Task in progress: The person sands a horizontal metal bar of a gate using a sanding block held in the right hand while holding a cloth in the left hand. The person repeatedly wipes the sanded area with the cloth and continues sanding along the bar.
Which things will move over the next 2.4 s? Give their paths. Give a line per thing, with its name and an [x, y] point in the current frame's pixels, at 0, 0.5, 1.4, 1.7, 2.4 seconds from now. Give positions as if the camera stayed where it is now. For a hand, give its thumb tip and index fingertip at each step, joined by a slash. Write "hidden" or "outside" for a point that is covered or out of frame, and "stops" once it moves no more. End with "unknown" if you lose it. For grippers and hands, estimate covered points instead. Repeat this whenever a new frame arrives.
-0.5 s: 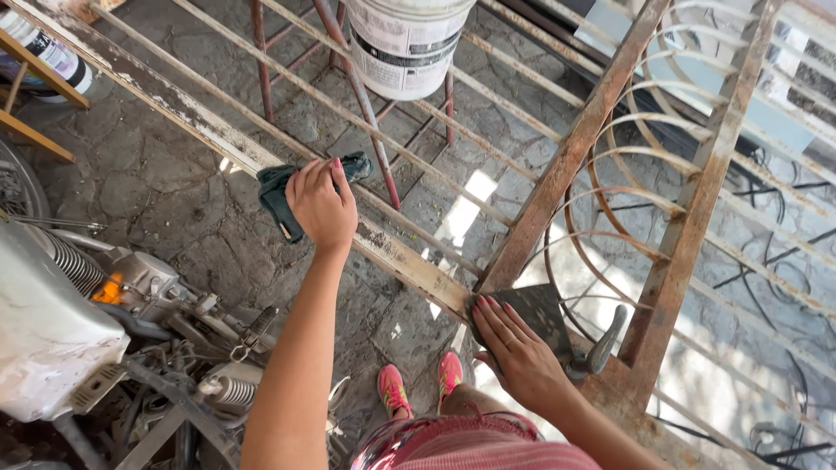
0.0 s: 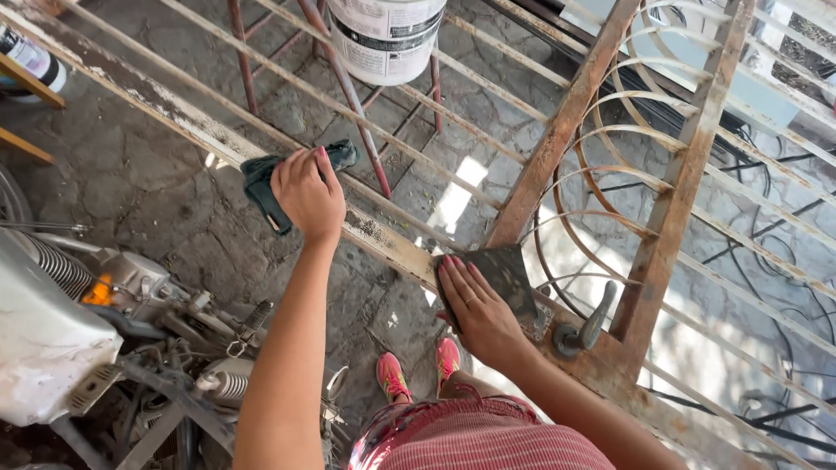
dark sandpaper sheet: [489, 283] [517, 298] [517, 301] [516, 311] [495, 301]
right hand: [443, 315]/[443, 276] [456, 326]/[464, 277] [453, 324]/[463, 279] [452, 333]/[464, 287] [442, 326]/[456, 279]

